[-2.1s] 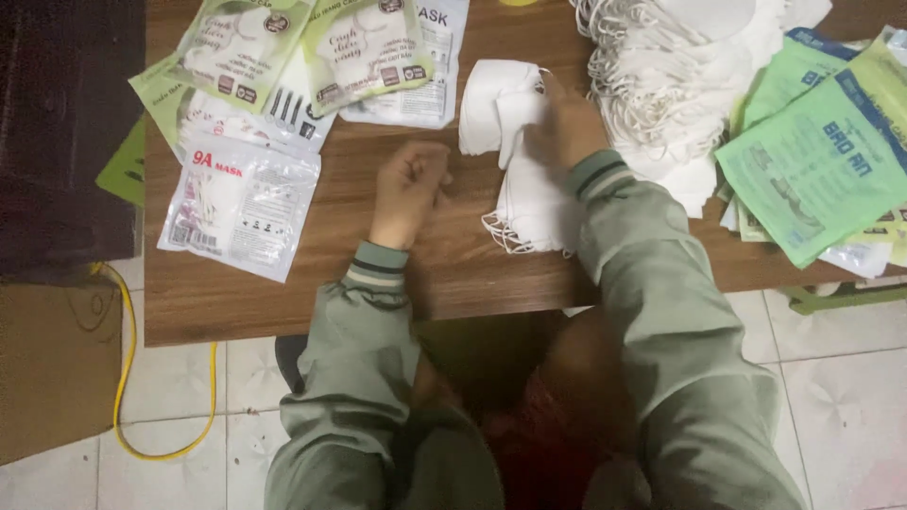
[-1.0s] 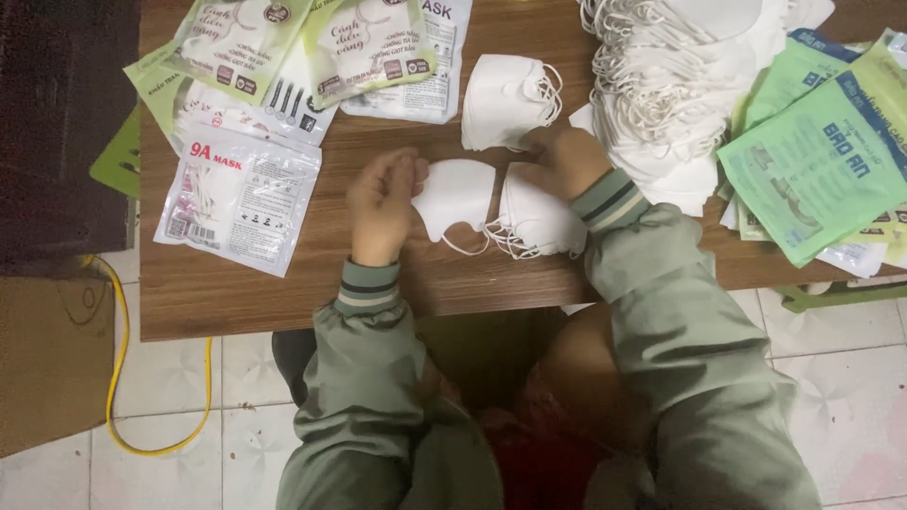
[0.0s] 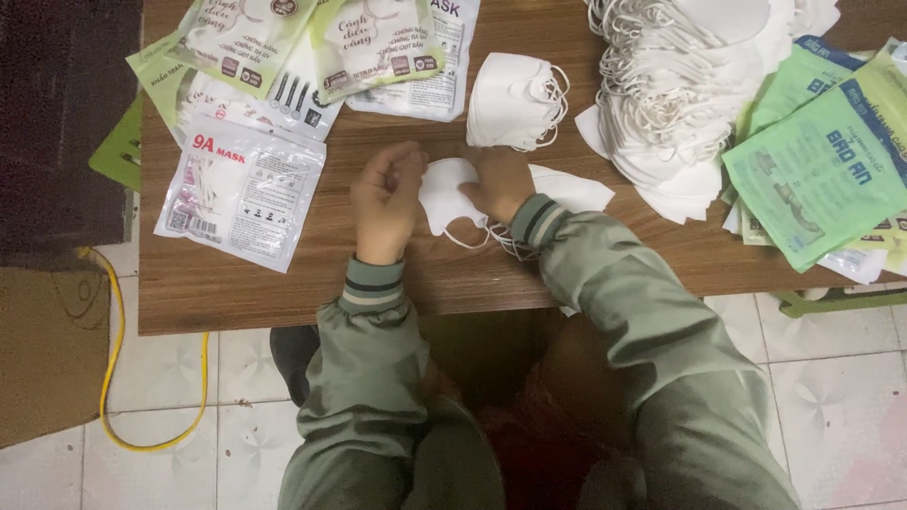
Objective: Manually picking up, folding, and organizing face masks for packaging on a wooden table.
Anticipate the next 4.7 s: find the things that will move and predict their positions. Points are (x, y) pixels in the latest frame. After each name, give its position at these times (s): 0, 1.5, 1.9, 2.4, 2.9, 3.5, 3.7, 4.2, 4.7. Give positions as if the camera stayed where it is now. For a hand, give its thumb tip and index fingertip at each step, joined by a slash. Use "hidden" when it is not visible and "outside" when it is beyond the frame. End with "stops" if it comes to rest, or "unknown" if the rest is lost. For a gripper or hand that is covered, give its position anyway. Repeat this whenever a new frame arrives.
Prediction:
stack of white face masks: (448, 194) (434, 161) (442, 168) (445, 163) (462, 206) (440, 180) (443, 181) stops
left hand: (413, 156)/(417, 144) (379, 150)/(392, 143) (393, 153)/(404, 147) (484, 185)/(488, 182) (444, 169)/(446, 165) (414, 161)/(423, 157) (409, 160)/(422, 155) (414, 162)/(423, 161) (419, 164)/(428, 163)
right hand: (462, 184)/(464, 154) (524, 192)/(525, 163) (521, 192)/(528, 167) (483, 170)/(472, 140) (486, 194)/(460, 159) (517, 200)/(522, 172) stops

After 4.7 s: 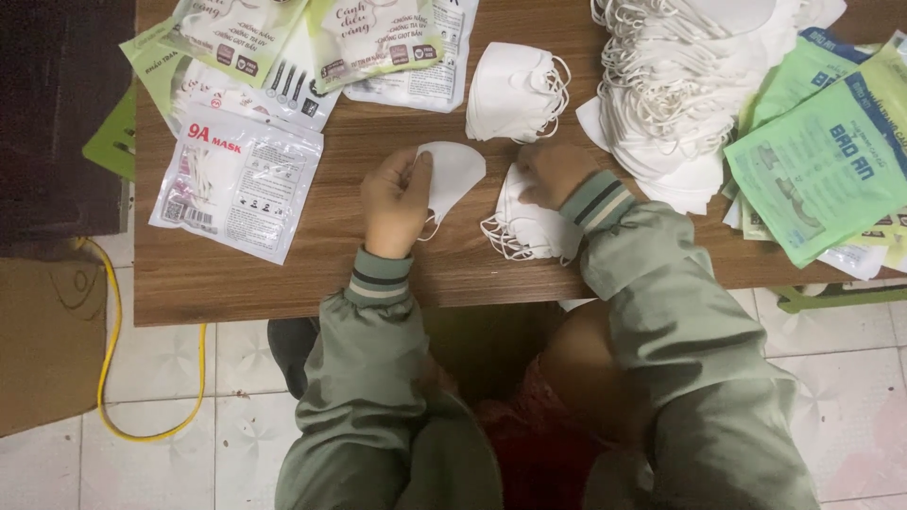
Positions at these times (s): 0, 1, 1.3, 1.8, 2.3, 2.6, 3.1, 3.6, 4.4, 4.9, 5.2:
stack of white face masks: (448, 176) (453, 172) (456, 195) (482, 213) (477, 201) (478, 204) (467, 186) (468, 185) (465, 184) (439, 164) (473, 200)
white face mask: (531, 214) (505, 204) (488, 206) (486, 214) (480, 203) (480, 206) (468, 186) (470, 185) (467, 184) (439, 163) hidden
white face mask: hidden hidden hidden hidden hidden hidden (531, 200) (520, 202) (518, 198) (493, 199) (487, 206)
left hand: (418, 157)/(428, 157) (438, 161)/(445, 158) (460, 168)/(469, 169) (460, 167)/(468, 162) (451, 160)/(458, 158) (462, 169)/(466, 163) (440, 158)/(449, 151) (442, 160)/(452, 154) (436, 155)/(448, 149) (417, 154)/(426, 147) (453, 165)/(466, 160)
right hand: (519, 190)/(525, 169) (490, 170)/(491, 165) (475, 175)/(474, 169) (468, 173)/(468, 166) (469, 166)/(472, 154) (471, 166)/(470, 157) (513, 178)/(524, 143) (491, 204)/(489, 156) (500, 200)/(499, 159) (487, 161)/(482, 150) (477, 172)/(475, 167)

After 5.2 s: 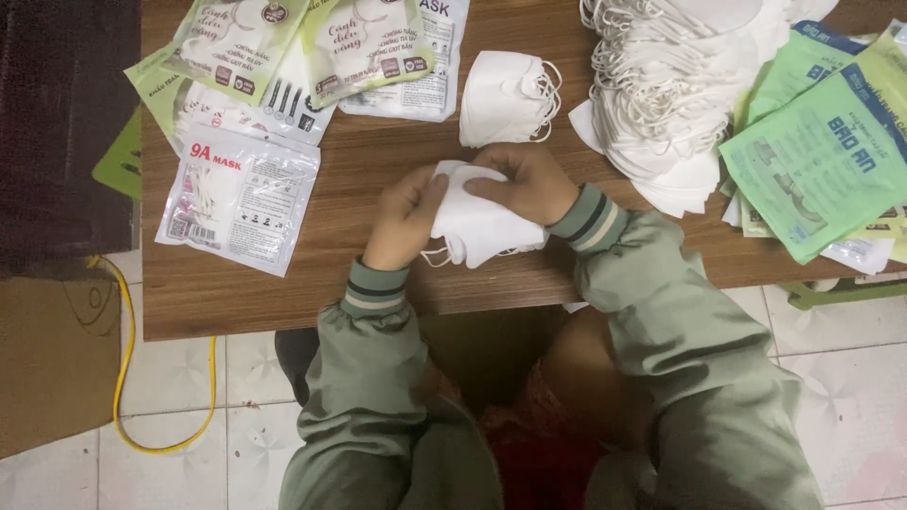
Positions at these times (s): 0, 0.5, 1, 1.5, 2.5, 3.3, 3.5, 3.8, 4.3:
stack of white face masks: (465, 210) (474, 221) (479, 225) (459, 197) (439, 180) (426, 172) (421, 167) (429, 170) (428, 172)
white face mask: (479, 215) (480, 224) (484, 228) (461, 197) (442, 182) hidden hidden hidden hidden
white face mask: hidden hidden hidden hidden (507, 195) (503, 185) (492, 183) (493, 174) (493, 165)
left hand: (443, 176)/(456, 170) (447, 178)/(466, 176) (456, 183)/(467, 177) (435, 168)/(418, 129) (420, 173)/(427, 156) (418, 168)/(421, 156) (419, 163)/(418, 153) (422, 164)/(422, 154) (423, 165)/(424, 157)
right hand: (469, 182)/(466, 177) (464, 192)/(465, 184) (457, 193)/(462, 184) (461, 185)/(462, 157) (508, 200)/(491, 151) (507, 150)/(505, 148) (497, 150)/(492, 142) (501, 165)/(489, 132) (504, 185)/(510, 133)

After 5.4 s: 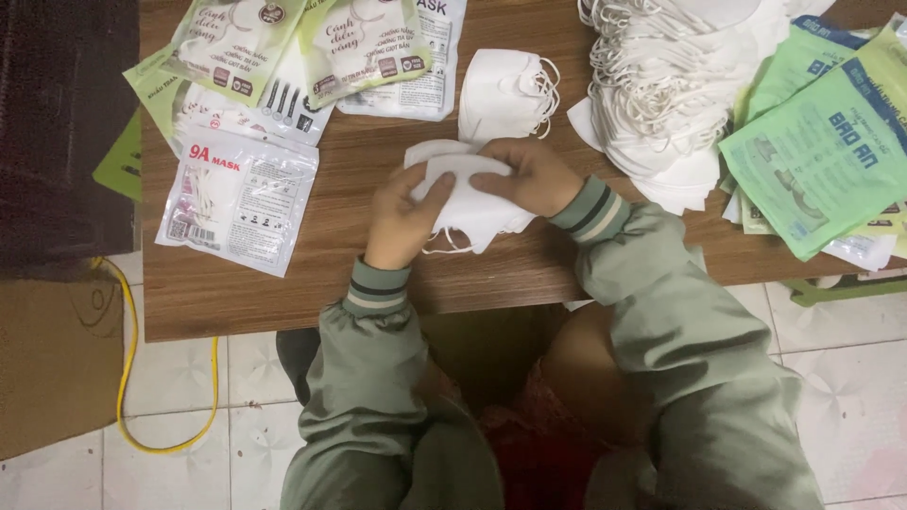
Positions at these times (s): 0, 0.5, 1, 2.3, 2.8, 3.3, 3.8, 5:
stack of white face masks: (446, 177) (437, 171) (435, 173) (406, 161) (427, 172) (446, 180) (438, 172) (448, 187)
white face mask: (471, 198) (444, 174) (442, 175) (415, 167) hidden hidden hidden hidden
white face mask: hidden (502, 177) (496, 169) (481, 161) (467, 185) (460, 187) (447, 176) hidden
white face mask: hidden hidden hidden hidden hidden hidden (506, 178) (473, 203)
left hand: (454, 174)/(447, 165) (411, 159)/(419, 156) (411, 161)/(425, 164) (386, 156)/(396, 157) (413, 164)/(427, 169) (418, 159)/(430, 161) (408, 160)/(419, 161) (432, 164)/(442, 168)
right hand: (474, 178)/(469, 172) (497, 185)/(507, 141) (504, 185)/(494, 126) (501, 135)/(493, 132) (479, 156)/(475, 160) (472, 161)/(469, 160) (506, 181)/(517, 143) (476, 173)/(471, 167)

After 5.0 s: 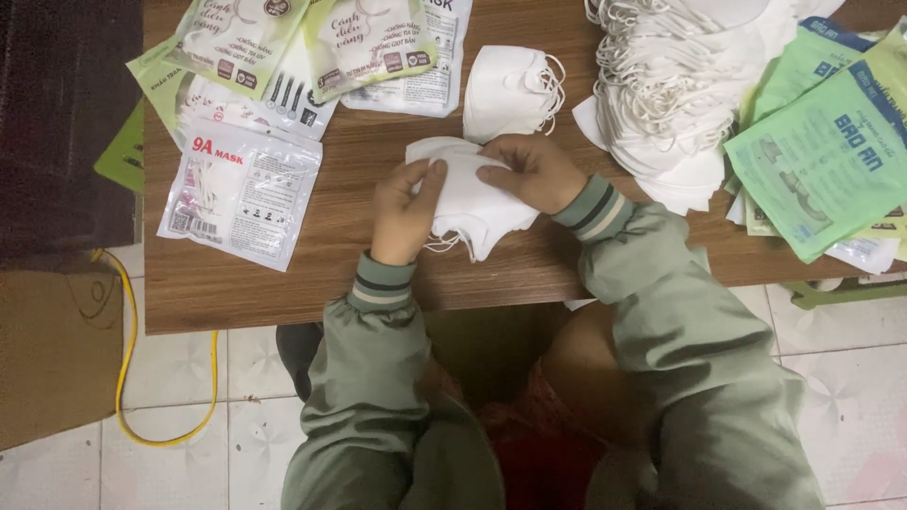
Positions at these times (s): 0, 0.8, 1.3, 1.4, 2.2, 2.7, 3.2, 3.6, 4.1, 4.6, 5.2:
stack of white face masks: (453, 184) (450, 181) (450, 181) (449, 181) (428, 167) (457, 190) (442, 173) (432, 165) (432, 167) (431, 170) (458, 190)
white face mask: (478, 201) (457, 185) (456, 184) (455, 184) (433, 172) hidden hidden hidden hidden hidden hidden
white face mask: hidden (518, 199) (511, 184) (506, 184) (508, 162) (475, 198) (449, 177) (442, 170) (441, 171) hidden hidden
white face mask: hidden hidden hidden hidden hidden hidden (510, 196) (510, 196) (508, 193) (483, 189) (469, 197)
left hand: (438, 161)/(447, 165) (427, 161)/(434, 159) (429, 160)/(436, 159) (429, 160)/(434, 159) (413, 153)/(415, 148) (444, 163)/(448, 162) (422, 157)/(426, 153) (407, 157)/(410, 152) (405, 149)/(409, 142) (414, 155)/(418, 150) (430, 158)/(437, 157)
right hand: (481, 171)/(476, 165) (496, 157)/(501, 147) (508, 185)/(509, 139) (508, 186)/(504, 141) (526, 124)/(518, 114) (487, 157)/(475, 151) (494, 165)/(496, 141) (512, 184)/(512, 147) (519, 170)/(515, 154) (494, 156)/(487, 149) (483, 162)/(478, 160)

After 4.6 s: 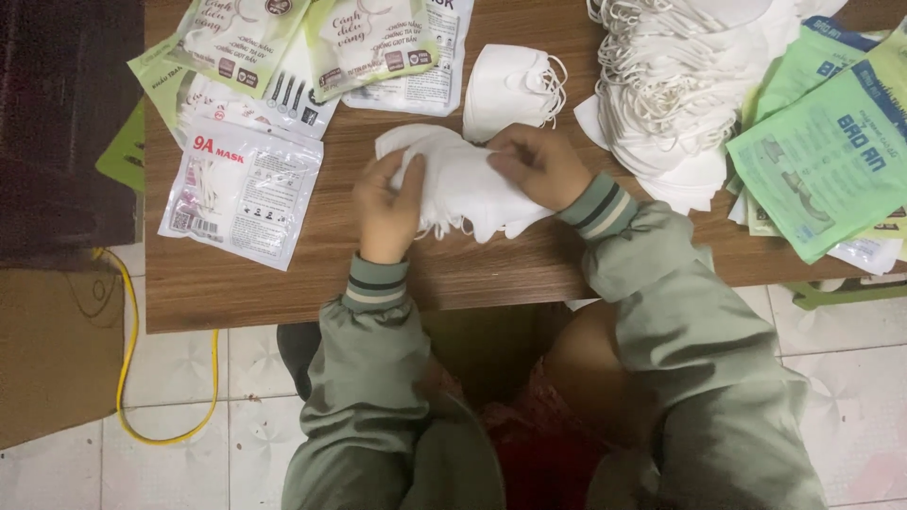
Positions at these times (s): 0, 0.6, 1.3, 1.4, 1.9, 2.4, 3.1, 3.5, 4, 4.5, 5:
stack of white face masks: (432, 170) (459, 191) (445, 177) (444, 177) (440, 176) (429, 174) (466, 196) (432, 174) (461, 171) (467, 183) (470, 189)
white face mask: (485, 190) (470, 198) (452, 181) (450, 182) (447, 181) hidden hidden hidden hidden hidden hidden
white face mask: hidden hidden (513, 199) (513, 199) (512, 190) (493, 190) (480, 199) hidden hidden hidden hidden
left hand: (416, 155)/(420, 150) (432, 158)/(438, 157) (424, 160)/(425, 152) (425, 161)/(428, 152) (419, 161)/(419, 152) (419, 158)/(421, 151) (467, 175)/(455, 164) (402, 155)/(401, 144) (400, 152)/(404, 141) (424, 146)/(428, 140) (441, 152)/(439, 141)
right hand: (495, 157)/(489, 149) (485, 162)/(480, 160) (499, 168)/(504, 152) (504, 175)/(512, 150) (519, 166)/(516, 143) (499, 156)/(497, 154) (469, 175)/(471, 172) (479, 185)/(454, 140) (477, 188)/(470, 163) (465, 205)/(465, 170) (463, 210)/(461, 185)

